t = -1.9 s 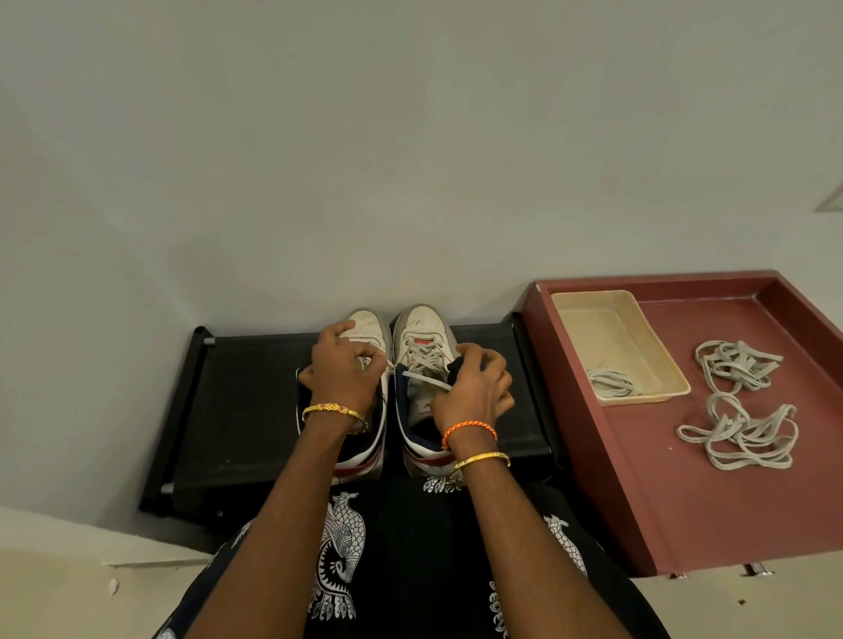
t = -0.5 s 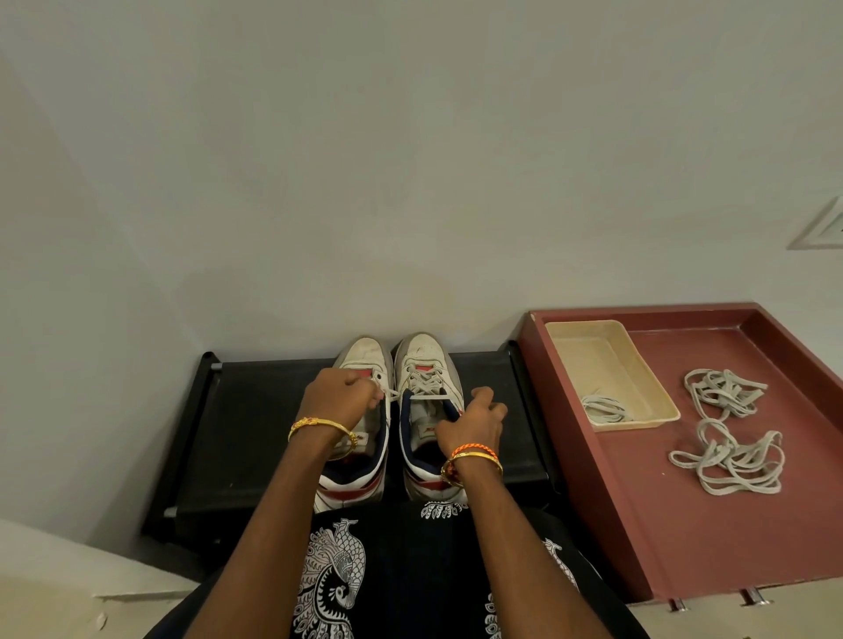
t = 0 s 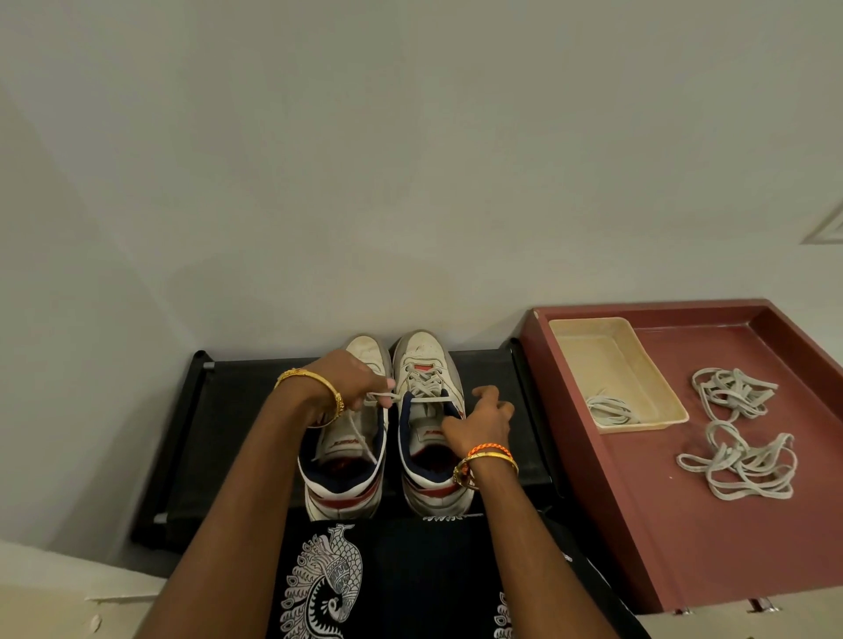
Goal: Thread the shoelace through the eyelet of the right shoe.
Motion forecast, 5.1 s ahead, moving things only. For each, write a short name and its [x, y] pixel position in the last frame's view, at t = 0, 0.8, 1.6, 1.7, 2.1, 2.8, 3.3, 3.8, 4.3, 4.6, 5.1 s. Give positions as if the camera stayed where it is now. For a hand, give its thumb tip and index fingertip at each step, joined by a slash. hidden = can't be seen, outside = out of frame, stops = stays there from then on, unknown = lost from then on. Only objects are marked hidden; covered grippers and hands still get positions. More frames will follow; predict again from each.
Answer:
white sneaker with navy lining: [431, 422] [429, 423] [429, 423] [429, 423] [429, 423] [429, 423] [437, 421] [447, 425] stops
white shoelace: [420, 387] [423, 379] [416, 371] [421, 373] [429, 386] [422, 382] [423, 381] [428, 379] [435, 377] stops
left hand: [388, 385]/[387, 405] [417, 331]/[422, 350] [363, 346]/[330, 339] [389, 359]/[340, 317] [416, 366]/[420, 360] [408, 368]/[411, 369] [431, 402]/[431, 399] [445, 403]/[445, 400] stops
right hand: [446, 421]/[472, 394] [440, 384]/[444, 373] [471, 365]/[464, 351] [458, 370]/[458, 364] [445, 408]/[440, 390] [437, 378]/[434, 380] [454, 394]/[454, 392] [458, 401]/[454, 394] [457, 395]/[443, 394] [455, 397]/[448, 385] [460, 398]/[457, 385]

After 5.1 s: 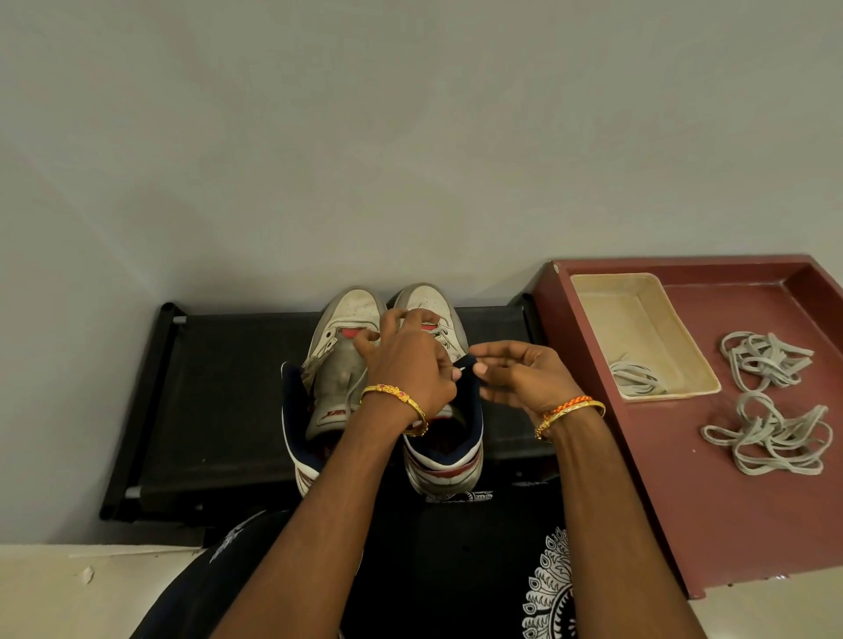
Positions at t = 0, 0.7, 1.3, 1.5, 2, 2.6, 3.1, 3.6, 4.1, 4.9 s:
white sneaker with navy lining: [457, 398] [450, 398] [435, 389] stops
white shoelace: [445, 344] [447, 340] [460, 365] [448, 360] [440, 358] [437, 355] [436, 357] [438, 354] [442, 351] [444, 336]
left hand: [455, 373]/[452, 374] [462, 361]/[455, 359] [427, 370]/[397, 337] [412, 358]/[398, 355] [351, 332]/[366, 346] [405, 340]/[400, 370] [371, 358]/[383, 366] [401, 289]/[422, 290] [449, 271]/[480, 293] [393, 231]/[446, 249]
right hand: [472, 367]/[469, 353] [468, 366]/[463, 347] [660, 269]/[682, 254] [562, 324]/[550, 316] [532, 351]/[521, 350] [477, 363]/[477, 378] [510, 363]/[500, 366] [498, 263]/[494, 264] [519, 223]/[504, 237] [492, 225]/[481, 242]

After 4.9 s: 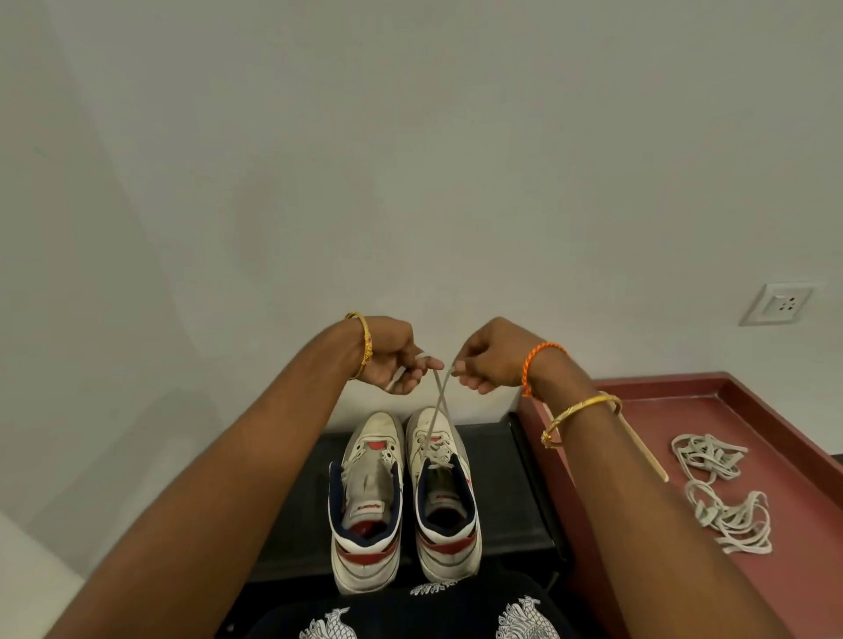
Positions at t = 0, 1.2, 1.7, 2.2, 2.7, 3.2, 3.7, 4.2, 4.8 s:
white shoelace: [436, 424] [432, 425] [432, 433] [434, 439] [435, 458] [435, 455] [437, 455] [438, 452] [438, 446]
left hand: [406, 367]/[435, 375] [412, 365]/[420, 341] [426, 345]/[433, 358] [296, 428]/[313, 422] [355, 472]/[334, 482] [413, 457]/[417, 448] [416, 455]/[416, 464] [421, 429]/[431, 441] [442, 449]/[433, 428]
right hand: [456, 362]/[453, 370] [432, 333]/[430, 332] [430, 348]/[426, 339] [558, 440]/[545, 435] [549, 455]/[533, 440] [458, 466]/[456, 463] [458, 465]/[456, 472] [456, 435]/[449, 440] [441, 450]/[450, 435]

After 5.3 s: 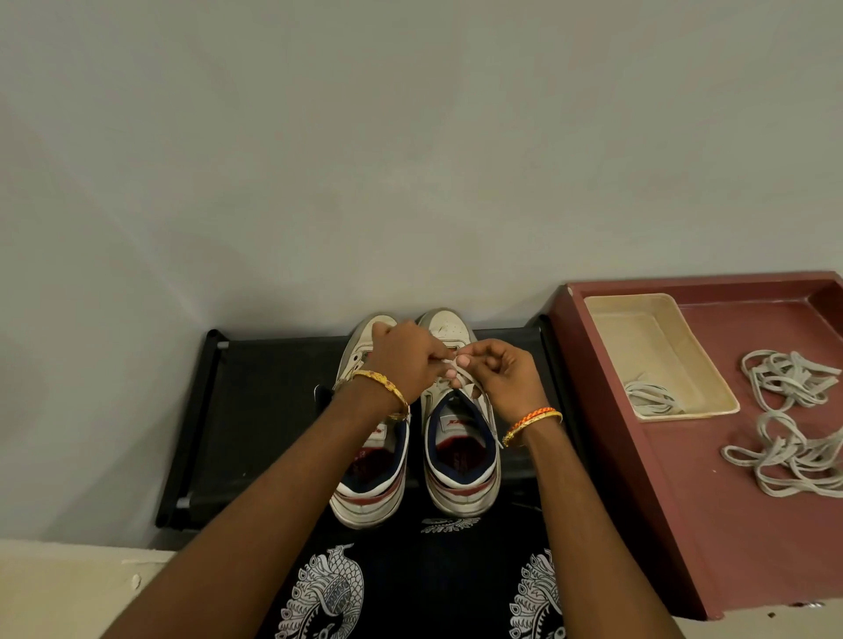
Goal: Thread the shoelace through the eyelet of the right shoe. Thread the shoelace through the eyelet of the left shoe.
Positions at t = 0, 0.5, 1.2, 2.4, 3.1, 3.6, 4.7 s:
white sneaker with navy lining: [458, 415] [458, 415] [458, 415] [458, 412] [461, 396] [465, 397] [453, 409]
white shoelace: [456, 369] [458, 369] [452, 376] [448, 373] [519, 363] stops
white shoelace: [651, 398] [651, 398] [651, 398] [651, 398] [651, 398] [663, 357] [374, 373]
left hand: [457, 355]/[458, 344] [447, 359]/[446, 353] [462, 354]/[432, 359] [459, 400]/[459, 384] [501, 429]/[467, 439] [503, 426]/[465, 439] [374, 342]/[390, 342]
right hand: [458, 362]/[456, 358] [476, 351]/[474, 363] [461, 397]/[471, 415] [465, 396]/[451, 386] [667, 398]/[645, 375] [676, 358]/[670, 352] [470, 427]/[473, 408]

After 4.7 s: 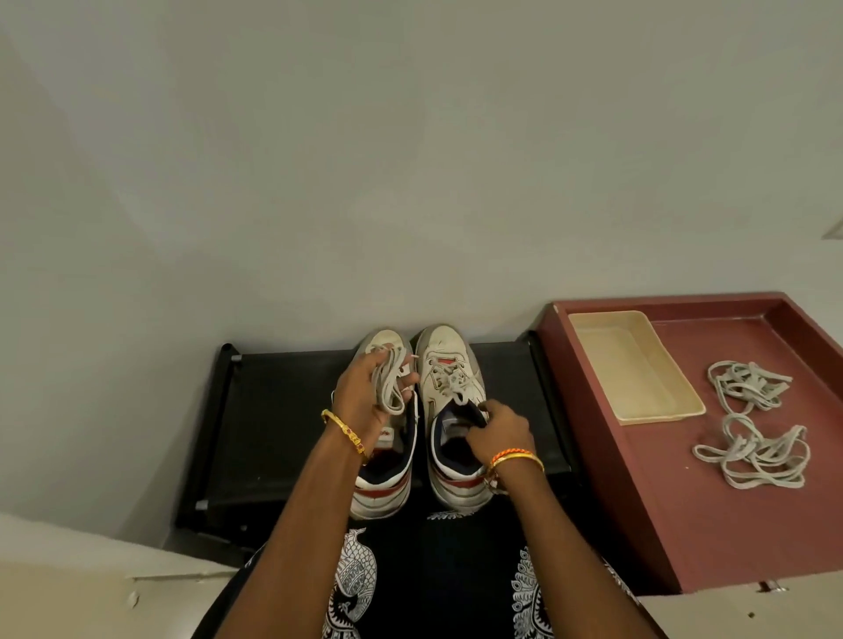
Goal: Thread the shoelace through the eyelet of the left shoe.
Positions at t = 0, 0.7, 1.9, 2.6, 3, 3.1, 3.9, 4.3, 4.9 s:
white sneaker with navy lining: [454, 415] [518, 408] [528, 404] stops
white sneaker with navy lining: [389, 435] [389, 435] [389, 435] [381, 421] [382, 423] [382, 423] [375, 415] [367, 408] [374, 419]
white shoelace: [389, 378] [406, 391] [426, 378] [420, 363] [415, 363] [415, 360] [429, 347] stops
left hand: [387, 351]/[401, 352] [395, 356]/[403, 354] [402, 349]/[402, 345] [390, 377]/[393, 370] [391, 379]/[396, 362] [392, 378]/[396, 362] [356, 354]/[360, 346] [338, 350]/[342, 347] [339, 372]/[343, 367]
right hand: [471, 429]/[472, 413] [547, 411]/[548, 400] [412, 350]/[409, 346] [417, 367]/[417, 371] [410, 368]/[412, 369] [409, 367]/[410, 372] [372, 378]/[377, 358] [354, 354]/[352, 337] [377, 362]/[378, 363]

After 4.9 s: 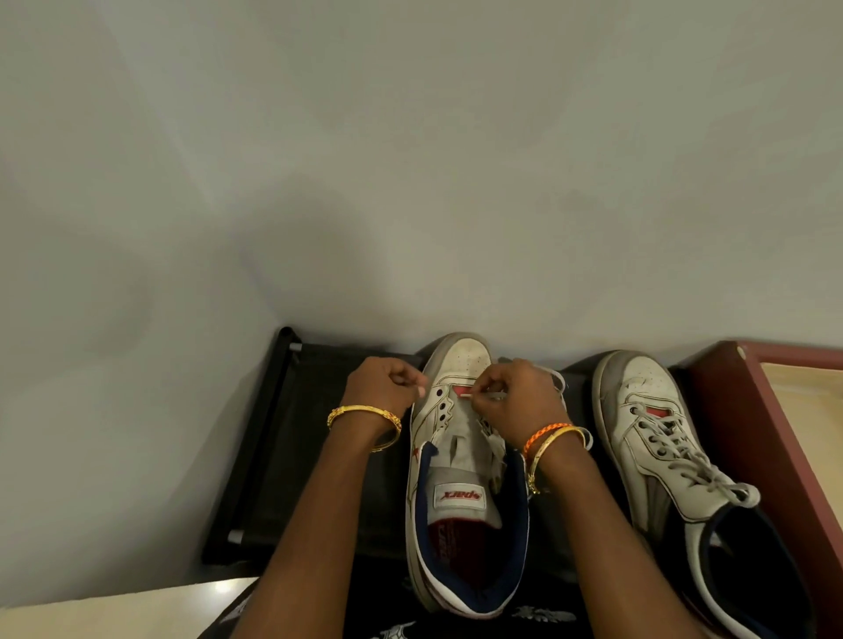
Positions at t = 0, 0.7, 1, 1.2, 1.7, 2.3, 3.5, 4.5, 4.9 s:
white shoelace: [553, 379] [552, 409] [550, 409] [548, 410] [430, 388] [542, 395] [530, 395] [524, 397] [518, 394]
left hand: [420, 392]/[426, 386] [436, 395]/[434, 384] [436, 394]/[434, 386] [429, 389]/[433, 388] [299, 342]/[291, 327] [404, 375]/[397, 374] [439, 397]/[433, 398] [450, 401]/[437, 394] [377, 384]/[376, 382]
right hand: [473, 389]/[472, 389] [457, 398]/[450, 395] [449, 392]/[448, 393] [449, 397]/[450, 389] [461, 413]/[505, 378] [494, 430]/[509, 423] [513, 432]/[521, 438] [520, 436]/[524, 433] [525, 438]/[530, 440]

